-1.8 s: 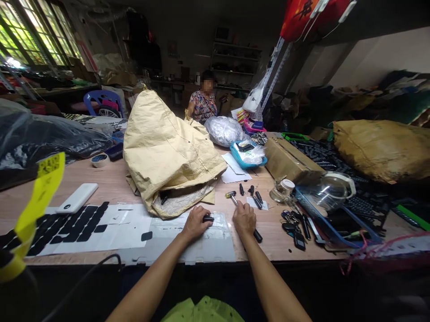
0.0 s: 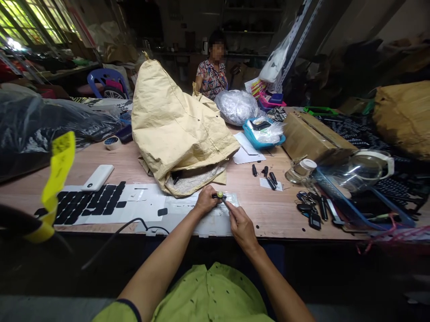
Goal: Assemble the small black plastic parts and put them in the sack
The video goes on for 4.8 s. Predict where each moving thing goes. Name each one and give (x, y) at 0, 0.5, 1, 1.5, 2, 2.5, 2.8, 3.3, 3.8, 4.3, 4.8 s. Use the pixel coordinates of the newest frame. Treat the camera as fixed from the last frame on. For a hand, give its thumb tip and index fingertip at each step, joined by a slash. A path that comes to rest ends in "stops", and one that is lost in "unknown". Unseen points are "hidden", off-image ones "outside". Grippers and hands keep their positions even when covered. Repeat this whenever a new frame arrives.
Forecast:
small mallet with black handle: (233, 210) (241, 207) (258, 196) (258, 196) (258, 196) (258, 196) (258, 196) (258, 196) (257, 195) (252, 195) (230, 212)
small black plastic part: (217, 197) (220, 196) (219, 195) (243, 267) hidden hidden hidden hidden hidden hidden hidden
small black plastic part: hidden hidden hidden hidden hidden hidden hidden (180, 176) (214, 198) stops
left hand: (221, 200)/(222, 197) (221, 200)/(221, 197) (219, 194)/(219, 196) (239, 269)/(241, 264) unknown
right hand: (232, 211)/(224, 201) (240, 205)/(234, 195) (251, 188)/(249, 183) (250, 188)/(250, 185) (250, 189)/(249, 187) (251, 188)/(250, 187) (250, 188)/(250, 187) (249, 188)/(249, 187) (250, 188)/(249, 187) (247, 192)/(243, 189) (229, 211)/(221, 200)

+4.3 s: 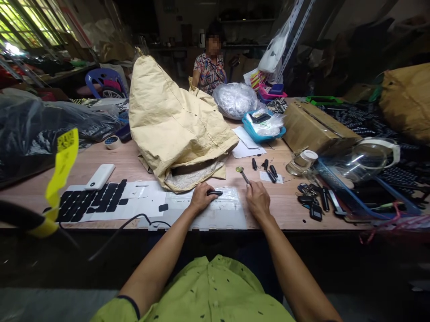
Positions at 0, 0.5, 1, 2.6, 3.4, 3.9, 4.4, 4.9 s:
small mallet with black handle: (251, 189) (229, 206) (239, 201) (253, 190) stops
right hand: (247, 186)/(243, 183) (229, 205)/(221, 195) (235, 200)/(229, 190) (246, 183)/(245, 181) stops

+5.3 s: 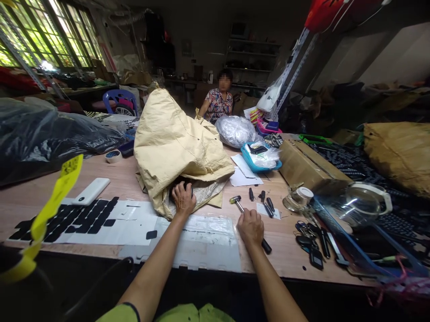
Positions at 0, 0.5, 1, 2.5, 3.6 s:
small mallet with black handle: (251, 224) (251, 224) (251, 224) (251, 224) (225, 238)
small black plastic part: hidden (191, 191) (211, 222) stops
bunch of black plastic parts: (182, 187) (180, 190) (180, 195) stops
left hand: (191, 194)/(191, 186) (191, 194)/(192, 190) (209, 226)/(213, 222) (209, 225)/(210, 219) (210, 223)/(209, 221)
right hand: (243, 214)/(242, 212) (244, 214)/(243, 212) (244, 214)/(243, 211) (243, 213)/(242, 211) (224, 236)/(217, 224)

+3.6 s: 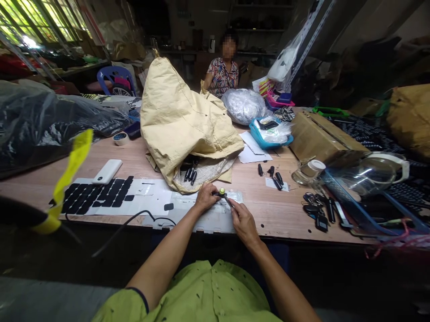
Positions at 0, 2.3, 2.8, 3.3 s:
small mallet with black handle: (234, 208) (259, 198) stops
right hand: (233, 207)/(226, 198) (251, 190)/(250, 184) stops

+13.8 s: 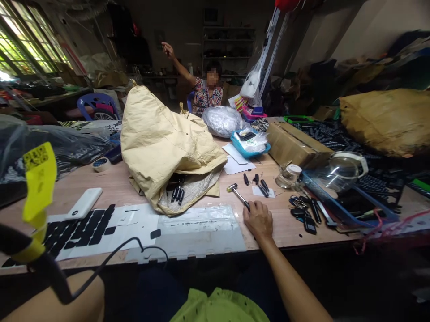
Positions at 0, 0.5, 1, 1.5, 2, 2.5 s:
small black plastic part: hidden hidden hidden (181, 193) (195, 197) (211, 215)

